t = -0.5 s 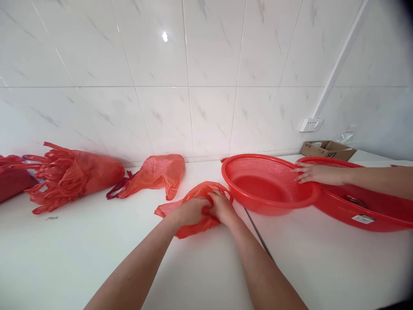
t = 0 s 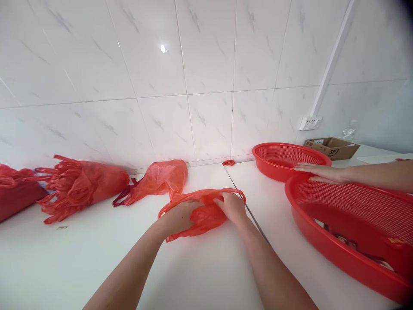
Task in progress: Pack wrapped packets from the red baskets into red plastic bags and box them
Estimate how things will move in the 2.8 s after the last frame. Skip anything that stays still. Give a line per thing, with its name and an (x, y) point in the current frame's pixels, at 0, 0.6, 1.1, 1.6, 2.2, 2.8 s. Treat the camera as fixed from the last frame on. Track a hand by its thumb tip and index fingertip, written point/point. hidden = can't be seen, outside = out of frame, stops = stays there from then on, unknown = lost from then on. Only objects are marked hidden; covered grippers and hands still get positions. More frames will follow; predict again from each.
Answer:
red plastic bag: (202, 213) (203, 216) (209, 208) (207, 222) (204, 221) (206, 213)
red mesh basket: (358, 232) (358, 232) (358, 232) (358, 232) (358, 232) (330, 231)
left hand: (188, 220)/(204, 206) (182, 195)/(183, 199) (191, 196)/(195, 193) (186, 207)/(185, 198) (180, 209)/(178, 199) (179, 205)/(177, 200)
right hand: (216, 201)/(219, 201) (208, 200)/(212, 196) (216, 196)/(221, 185) (220, 197)/(223, 190) (203, 205)/(201, 196) (300, 269)/(295, 247)

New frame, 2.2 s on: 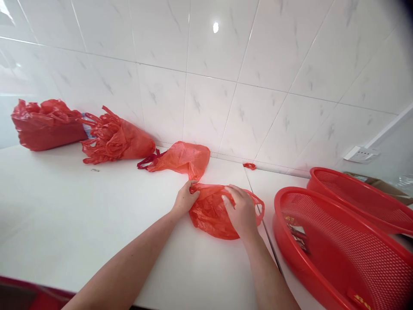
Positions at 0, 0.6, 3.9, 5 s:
red mesh basket: (342, 254) (368, 279) (353, 266) (353, 266)
bunch of wrapped packets: (299, 237) (299, 237) hidden (218, 208)
right hand: (226, 198)/(225, 188) (316, 299)/(312, 275) unknown

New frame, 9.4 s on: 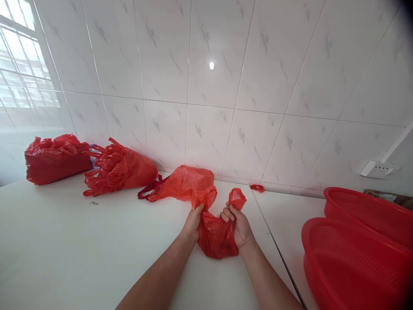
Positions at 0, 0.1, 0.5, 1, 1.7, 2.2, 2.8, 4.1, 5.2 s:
red plastic bag: (217, 232) (217, 232) (219, 239) (222, 240) (218, 239) (225, 238) (226, 225) (99, 232) (97, 232)
red plastic bag holding spare bags: (185, 184) (185, 184) (185, 184) (185, 184) (185, 184) (185, 184) (185, 184) (188, 187) (223, 206)
right hand: (233, 202)/(228, 206) (237, 202)/(226, 208) (221, 207)/(213, 207) (221, 209)/(220, 213) (220, 218)/(219, 213) (232, 211)/(227, 207) (252, 214)/(250, 208) (188, 230)/(190, 210) (220, 206)/(219, 213)

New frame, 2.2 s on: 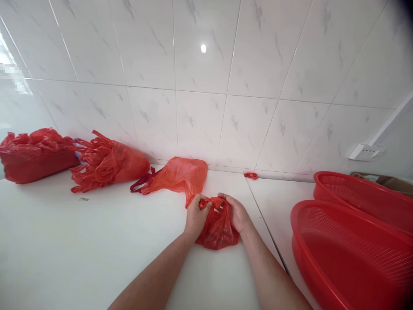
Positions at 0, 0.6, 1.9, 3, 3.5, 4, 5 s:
red plastic bag: (217, 226) (219, 213) (88, 229) stops
red plastic bag holding spare bags: (181, 176) (181, 176) (181, 178) (214, 194) (221, 209) (219, 204) (184, 178)
left hand: (209, 203)/(208, 203) (192, 197)/(192, 201) (112, 213)/(101, 207) (180, 205)/(182, 210) (220, 255)/(217, 233) (203, 218)/(199, 202) (204, 201)/(203, 193)
right hand: (225, 200)/(220, 196) (245, 201)/(242, 196) (182, 221)/(183, 201) (212, 195)/(212, 203) unknown

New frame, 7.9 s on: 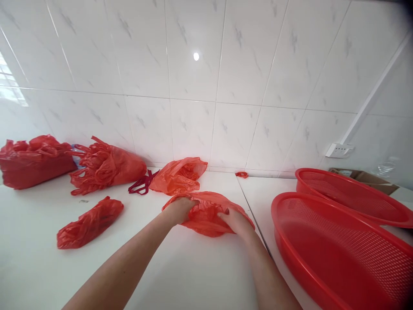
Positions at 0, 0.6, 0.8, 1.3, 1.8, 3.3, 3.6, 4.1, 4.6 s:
red plastic bag: (208, 214) (210, 216) (207, 220) (210, 222) (211, 230) (212, 227) stops
left hand: (189, 215)/(198, 207) (198, 229)/(205, 209) (194, 230)/(201, 214) (200, 223)/(208, 201) (196, 234)/(209, 219) (202, 220)/(207, 209) (191, 210)/(194, 207) (181, 215)/(188, 202) (179, 205)/(181, 193)
right hand: (221, 210)/(220, 209) (218, 218)/(219, 203) (216, 225)/(218, 208) (215, 230)/(216, 205) (218, 217)/(222, 206) (222, 210)/(222, 204) (223, 208)/(220, 206) (206, 226)/(204, 218) (206, 228)/(200, 217)

